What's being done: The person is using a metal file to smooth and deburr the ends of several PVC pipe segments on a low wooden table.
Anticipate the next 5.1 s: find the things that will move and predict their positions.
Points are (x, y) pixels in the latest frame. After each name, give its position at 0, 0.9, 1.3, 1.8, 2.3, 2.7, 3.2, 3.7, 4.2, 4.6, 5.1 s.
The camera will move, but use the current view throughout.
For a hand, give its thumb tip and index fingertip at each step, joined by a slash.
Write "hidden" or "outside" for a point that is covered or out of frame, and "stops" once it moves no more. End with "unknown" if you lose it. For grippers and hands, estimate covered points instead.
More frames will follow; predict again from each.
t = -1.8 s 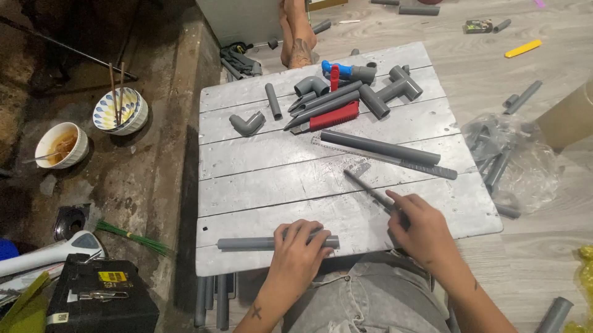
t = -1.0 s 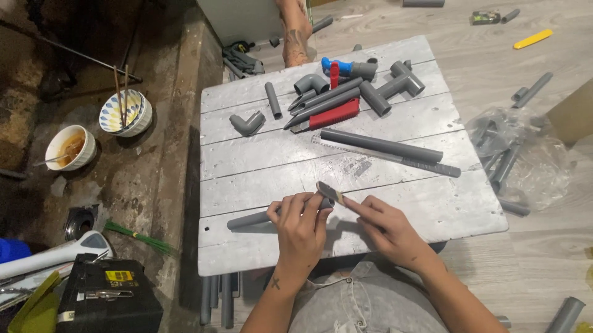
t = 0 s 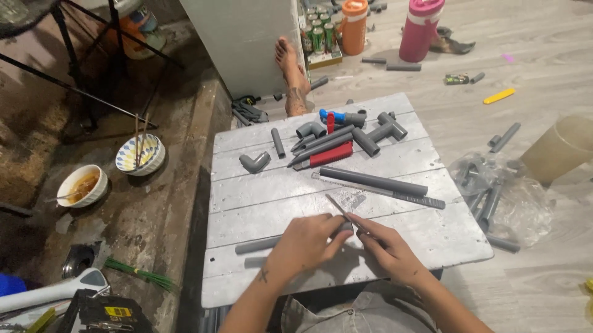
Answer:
flat metal file: (350, 219) (329, 175) (323, 172) (333, 172) (346, 176) (343, 180) (347, 188) (354, 183) (352, 184) (329, 187) (340, 179)
gray PVC pipe segment: (292, 239) (281, 192) (283, 195) (281, 191) (292, 202) (296, 204) (290, 204) (287, 204) (289, 203) (287, 204) (290, 194)
left hand: (349, 234)/(339, 227) (321, 173)/(310, 174) (325, 180)/(316, 177) (318, 174)/(313, 167) (313, 197)/(315, 191) (316, 199)/(322, 191) (335, 201)/(322, 201) (330, 202)/(321, 200) (331, 195)/(327, 189) (330, 190)/(324, 191) (319, 181)/(321, 172)
right hand: (363, 241)/(348, 216) (341, 186)/(326, 168) (336, 185)/(321, 166) (345, 185)/(332, 166) (346, 182)/(338, 167) (348, 182)/(338, 173) (334, 200)/(334, 193) (338, 194)/(338, 192) (348, 189)/(333, 164) (336, 191)/(320, 173) (341, 187)/(330, 162)

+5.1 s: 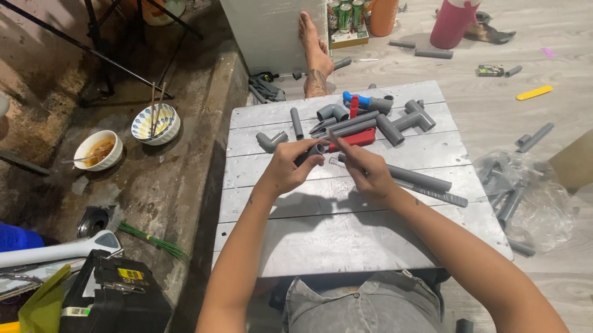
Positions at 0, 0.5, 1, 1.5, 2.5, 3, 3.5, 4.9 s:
flat metal file: (347, 152) (345, 156) (336, 160) (336, 160) (343, 157) (337, 162) stops
gray PVC pipe segment: (294, 166) (292, 163) (289, 177) (287, 180) (293, 187) (288, 182) (286, 181) (291, 185)
left hand: (324, 153)/(327, 144) (315, 152)/(324, 143) (322, 153)/(330, 154) (315, 149)/(321, 152) (319, 156)/(332, 146) (321, 154)/(327, 159) (317, 151)/(318, 161) (316, 147)/(330, 151)
right hand: (347, 159)/(336, 133) (348, 162)/(336, 138) (341, 171)/(327, 148) (340, 172)/(327, 149) (344, 165)/(332, 136) (340, 170)/(324, 146) (339, 172)/(320, 147) (343, 175)/(325, 149)

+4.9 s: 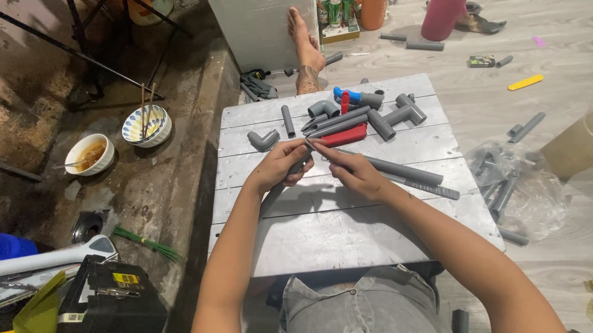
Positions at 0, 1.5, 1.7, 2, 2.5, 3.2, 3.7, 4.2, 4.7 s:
flat metal file: (329, 157) hidden (448, 90) (450, 132) (462, 142) (467, 154) (368, 161) (343, 177) (341, 182)
gray PVC pipe segment: (282, 183) hidden (284, 296) (217, 222) (179, 268) (182, 273) (279, 195) (286, 190) (285, 191)
low white wooden table: (339, 169) (339, 169) (339, 169) (337, 173) (336, 177) (340, 183) (332, 174) stops
right hand: (334, 172)/(315, 146) (388, 129)/(383, 116) (441, 103)/(447, 106) (443, 135)/(456, 138) (458, 153)/(469, 156) (464, 164)/(475, 165) (370, 163)/(359, 137) (345, 182)/(327, 158) (342, 189)/(324, 165)

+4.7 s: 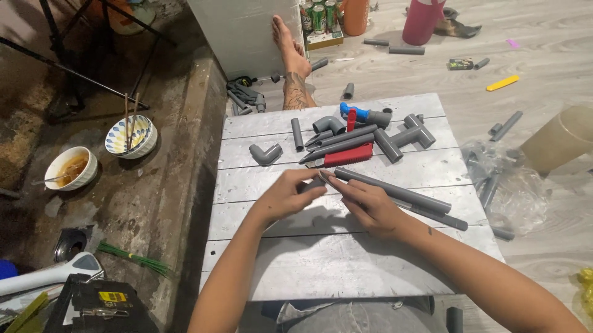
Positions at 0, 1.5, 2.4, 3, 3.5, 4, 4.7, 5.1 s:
flat metal file: (345, 191) (346, 194) (346, 192) (343, 191) (343, 189) (346, 188) (346, 185) (357, 185)
gray PVC pipe segment: (287, 201) (285, 202) (290, 202) (293, 204) (292, 203) (295, 202) (291, 202) (298, 208)
left hand: (328, 187)/(328, 186) (324, 189)/(330, 169) (326, 185)/(332, 170) (327, 187)/(332, 175) (327, 189)/(331, 183) (336, 190)/(339, 186) (321, 182)/(328, 164) (330, 185)/(339, 169)
right hand: (345, 198)/(327, 175) (346, 202)/(328, 176) (346, 198)/(326, 171) (343, 196)/(327, 165) (342, 197)/(326, 165) (347, 197)/(332, 167) (348, 194)/(335, 162) (361, 177)/(341, 156)

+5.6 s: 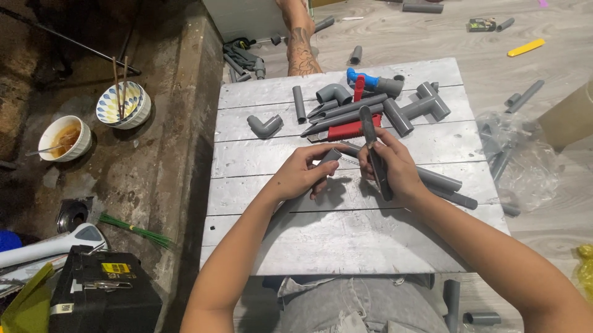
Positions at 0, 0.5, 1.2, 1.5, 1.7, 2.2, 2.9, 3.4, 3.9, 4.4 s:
flat metal file: (375, 153) (378, 147) (350, 148) (343, 169) (357, 176) (368, 168) (356, 171) stops
left hand: (336, 164)/(347, 148) (333, 161)/(343, 149) (306, 133)/(307, 120) (317, 140)/(319, 124) (326, 147)/(332, 135) (327, 154)/(342, 150) (324, 155)/(341, 145) (326, 159)/(337, 141) (333, 162)/(342, 155) (335, 165)/(336, 173)
right hand: (377, 144)/(362, 128) (382, 135)/(391, 121) (368, 147)/(375, 146) (349, 180)/(336, 148) (354, 178)/(336, 146) (366, 161)/(345, 136) (356, 172)/(340, 148) (353, 172)/(336, 149) (351, 174)/(336, 149) (352, 169)/(336, 142)

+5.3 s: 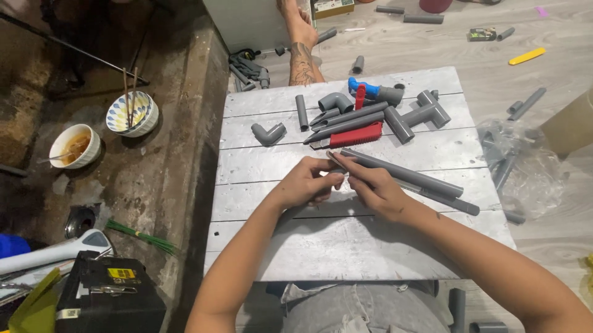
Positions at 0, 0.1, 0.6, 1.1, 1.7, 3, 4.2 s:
left hand: (337, 174)/(344, 171) (332, 171)/(341, 162) (334, 170)/(336, 172) (339, 173)/(340, 179) (331, 166)/(340, 155) (339, 172)/(336, 182) (335, 171)/(334, 177)

